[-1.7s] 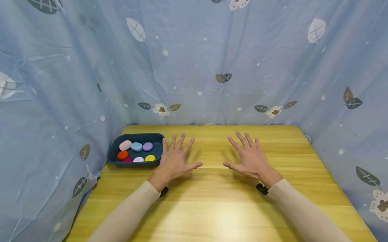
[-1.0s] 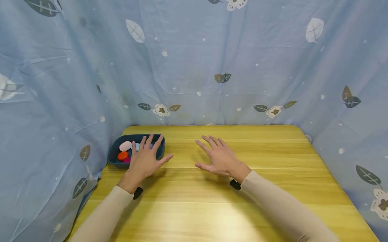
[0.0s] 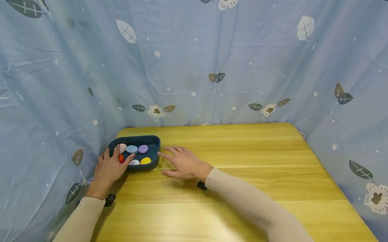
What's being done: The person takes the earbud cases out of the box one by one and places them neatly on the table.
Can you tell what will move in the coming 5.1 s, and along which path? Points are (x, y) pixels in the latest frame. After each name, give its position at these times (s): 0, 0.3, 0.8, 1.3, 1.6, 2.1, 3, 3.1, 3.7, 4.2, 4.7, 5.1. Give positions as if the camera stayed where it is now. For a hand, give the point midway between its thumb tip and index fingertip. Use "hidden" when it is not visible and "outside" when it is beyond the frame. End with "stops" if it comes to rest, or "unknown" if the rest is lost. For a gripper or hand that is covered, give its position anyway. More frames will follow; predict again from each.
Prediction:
dark teal plastic box: (135, 153) (134, 152) (136, 152) (141, 152) (146, 153) (153, 154) (171, 154) (173, 154) (185, 155) (196, 156) (204, 157) (207, 158)
light blue earbud case: (132, 149) (132, 149) (133, 149) (138, 149) (143, 149) (151, 150) (167, 151) (169, 151) (180, 151) (190, 152) (198, 153) (200, 153)
purple earbud case: (143, 149) (143, 149) (145, 148) (150, 149) (155, 149) (162, 149) (179, 150) (180, 150) (191, 150) (201, 152) (209, 153) (212, 154)
pale pink earbud case: (122, 148) (122, 148) (123, 148) (126, 148) (131, 149) (138, 150) (155, 150) (157, 150) (167, 150) (178, 150) (185, 152) (188, 152)
orange earbud case: (121, 159) (121, 159) (122, 158) (125, 159) (130, 160) (137, 160) (155, 161) (157, 160) (168, 160) (178, 161) (186, 163) (189, 163)
left hand: (123, 150) (123, 151) (122, 152) (123, 154) (127, 156) (134, 158) (150, 158) (152, 159) (163, 160) (174, 158) (182, 160) (186, 161)
right hand: (157, 163) (153, 166) (154, 165) (160, 164) (166, 164) (174, 163) (194, 165) (196, 165) (208, 166) (220, 168) (229, 170) (233, 171)

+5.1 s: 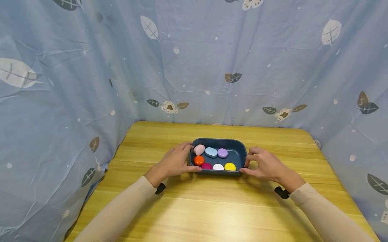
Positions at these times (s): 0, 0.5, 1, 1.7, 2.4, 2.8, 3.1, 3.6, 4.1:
light blue earbud case: (211, 152) (211, 152) (211, 152) (211, 152) (211, 152) (211, 152) (211, 151) (217, 144) (227, 141)
right hand: (243, 172) (237, 162) (222, 150) (209, 154) (206, 156) (206, 155) (206, 153) (213, 146) (224, 142)

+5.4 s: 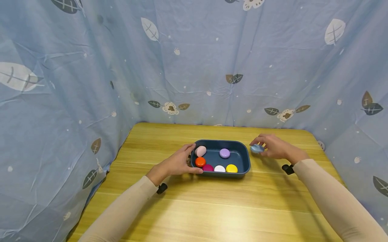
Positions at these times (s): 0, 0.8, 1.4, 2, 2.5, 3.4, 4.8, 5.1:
right hand: (254, 150) (255, 156) (251, 150) (235, 145) (220, 151) (219, 157) (216, 154) (223, 149)

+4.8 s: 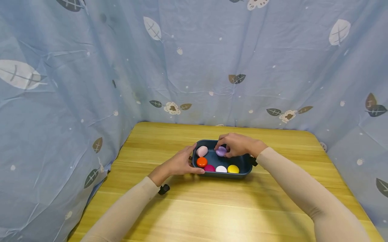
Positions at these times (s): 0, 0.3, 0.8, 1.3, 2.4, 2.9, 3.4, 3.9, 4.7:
purple earbud case: (221, 151) (228, 146) (248, 144) (269, 147) (278, 158) stops
right hand: (218, 154) (225, 149) (245, 146) (266, 149) (273, 160) (272, 156) (257, 148) (233, 147) (207, 154)

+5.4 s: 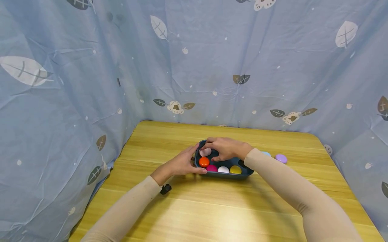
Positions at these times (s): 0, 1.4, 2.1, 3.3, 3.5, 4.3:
pale pink earbud case: (206, 152) (209, 153) (222, 146) (274, 146) (282, 148) (299, 158)
right hand: (205, 156) (205, 155) (218, 149) (270, 148) (278, 151) (294, 160)

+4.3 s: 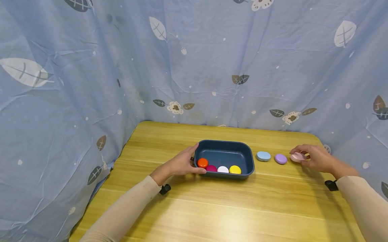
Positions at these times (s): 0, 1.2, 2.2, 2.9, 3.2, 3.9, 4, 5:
right hand: (294, 159) (293, 160) (266, 144) (228, 146) (215, 152) (201, 160) (201, 161) (200, 164)

